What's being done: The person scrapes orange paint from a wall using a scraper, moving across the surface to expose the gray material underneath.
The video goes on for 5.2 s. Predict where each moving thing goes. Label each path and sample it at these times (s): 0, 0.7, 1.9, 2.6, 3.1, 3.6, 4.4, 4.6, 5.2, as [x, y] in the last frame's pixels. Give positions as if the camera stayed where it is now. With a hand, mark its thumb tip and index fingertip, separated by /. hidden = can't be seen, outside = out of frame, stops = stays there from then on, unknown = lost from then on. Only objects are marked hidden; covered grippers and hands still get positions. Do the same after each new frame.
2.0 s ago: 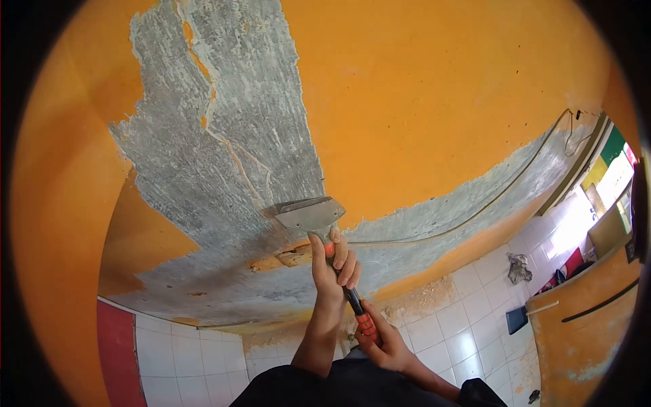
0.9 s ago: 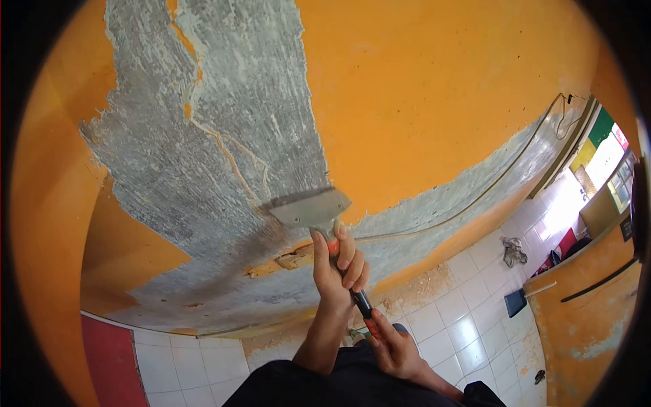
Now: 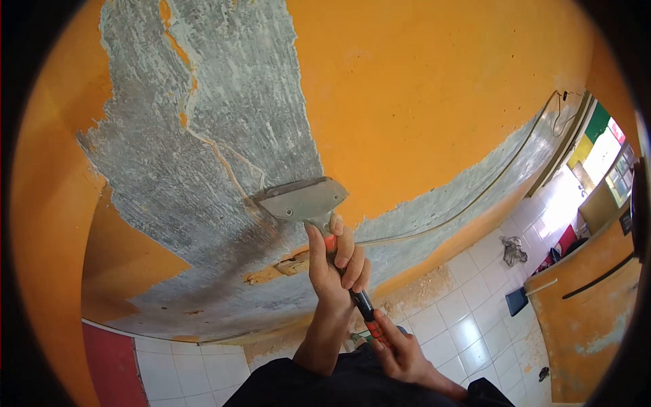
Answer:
metal paint scraper with black and orange handle: [331, 244] [329, 246] [326, 228] [320, 217] [317, 211] [313, 198] [300, 167] [303, 182] [306, 178]
left hand: [306, 231]/[339, 234] [303, 230]/[337, 234] [293, 212]/[334, 215] [285, 198]/[328, 206] [281, 189]/[327, 194] [271, 178]/[322, 182] [253, 144]/[307, 147] [261, 156]/[309, 159] [270, 153]/[314, 156]
right hand: [377, 348]/[379, 313] [375, 345]/[378, 310] [375, 345]/[381, 305] [381, 347]/[379, 305] [383, 348]/[386, 304] [385, 349]/[386, 299] [390, 356]/[392, 294] [390, 361]/[395, 300] [387, 362]/[389, 304]

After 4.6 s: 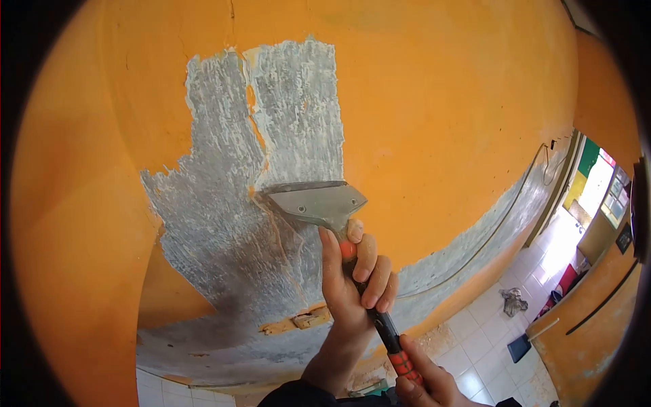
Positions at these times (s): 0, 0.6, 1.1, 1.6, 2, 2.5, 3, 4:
metal paint scraper with black and orange handle: [347, 250] [348, 247] [348, 242] [346, 228] [350, 226] [349, 204] [348, 181] [343, 128]
left hand: [319, 230]/[357, 236] [324, 228]/[359, 234] [323, 225]/[361, 230] [318, 212]/[359, 218] [320, 200]/[362, 207] [311, 176]/[359, 182] [306, 160]/[357, 164] [298, 114]/[352, 112]
right hand: [405, 380]/[407, 333] [402, 382]/[403, 337] [401, 377]/[403, 331] [404, 373]/[407, 324] [408, 373]/[408, 323] [409, 370]/[408, 315] [412, 360]/[414, 303] [424, 356]/[424, 281]

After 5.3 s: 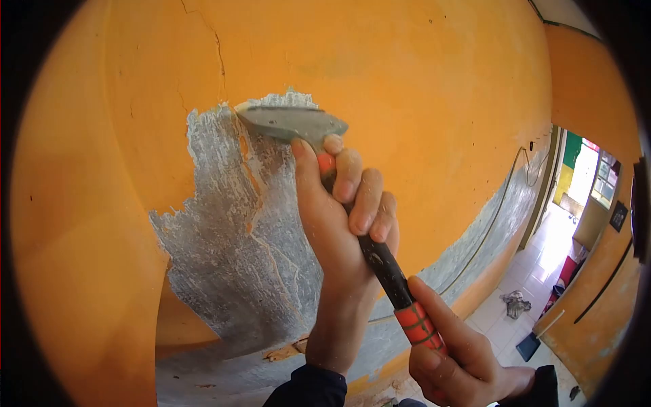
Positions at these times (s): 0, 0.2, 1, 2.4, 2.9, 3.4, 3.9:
metal paint scraper with black and orange handle: [325, 164] [324, 157] [332, 164] [347, 160] [360, 205] [358, 340] [352, 350]
left hand: [292, 151]/[333, 153] [290, 140]/[332, 144] [292, 142]/[337, 145] [303, 136]/[347, 136] [322, 189]/[364, 188] [343, 331]/[364, 341] [347, 336]/[358, 344]
right hand: [418, 366]/[404, 297] [422, 354]/[410, 282] [427, 352]/[415, 277] [451, 342]/[431, 271] [434, 345]/[422, 295] [392, 382]/[382, 390] [377, 384]/[376, 399]

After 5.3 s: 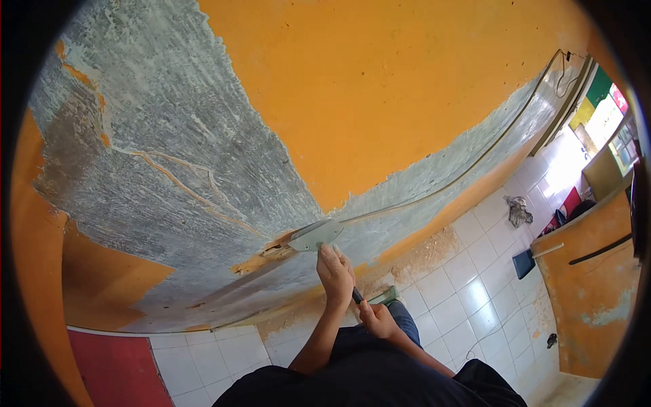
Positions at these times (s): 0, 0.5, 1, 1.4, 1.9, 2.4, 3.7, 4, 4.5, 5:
left hand: [322, 245]/[339, 256] [320, 244]/[337, 256] [317, 242]/[338, 253] [317, 242]/[338, 255] [319, 243]/[338, 252] [325, 264]/[347, 277] [315, 240]/[335, 252] stops

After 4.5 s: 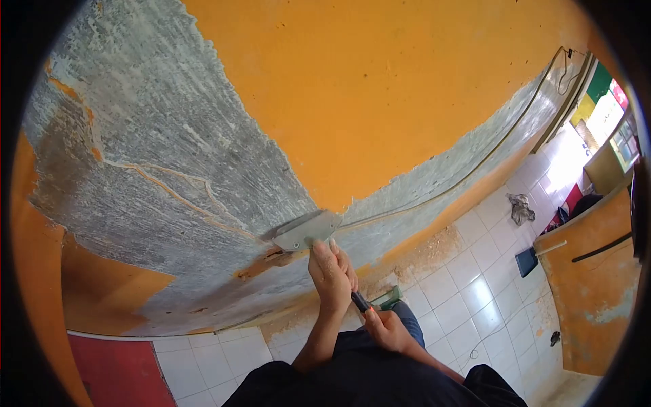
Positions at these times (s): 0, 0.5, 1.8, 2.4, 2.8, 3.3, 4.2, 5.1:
metal paint scraper with black and orange handle: [330, 256] [332, 260] [330, 256] [325, 254] [329, 257] [322, 254] [319, 257] [316, 250]
left hand: [317, 243]/[337, 257] [315, 245]/[336, 255] [312, 243]/[335, 253] [305, 241]/[330, 253] [311, 241]/[332, 256] [296, 240]/[328, 262] [287, 248]/[324, 250] [285, 241]/[322, 245]
right hand: [367, 312]/[371, 332] [380, 308]/[369, 334] [373, 318]/[374, 334] [375, 319]/[365, 328] [366, 328]/[367, 301] [368, 331]/[365, 302] [371, 338]/[367, 307] [372, 339]/[367, 306]

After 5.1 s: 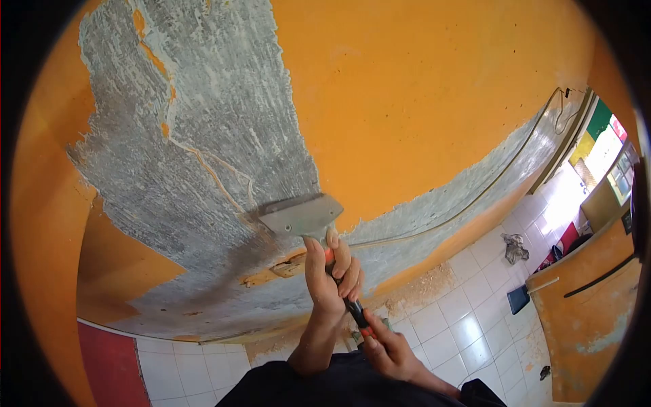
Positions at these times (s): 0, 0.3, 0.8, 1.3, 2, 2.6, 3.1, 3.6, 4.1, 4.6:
metal paint scraper with black and orange handle: [329, 256] [329, 254] [325, 249] [327, 249] [324, 239] [325, 237] [321, 235] [317, 227] [312, 220] [309, 215]
right hand: [369, 345]/[367, 315] [370, 346]/[369, 314] [368, 343]/[367, 310] [369, 345]/[368, 310] [379, 344]/[377, 305] [385, 351]/[380, 307] [381, 351]/[380, 304] [377, 352]/[378, 303] [378, 362]/[384, 328] [372, 364]/[381, 326]

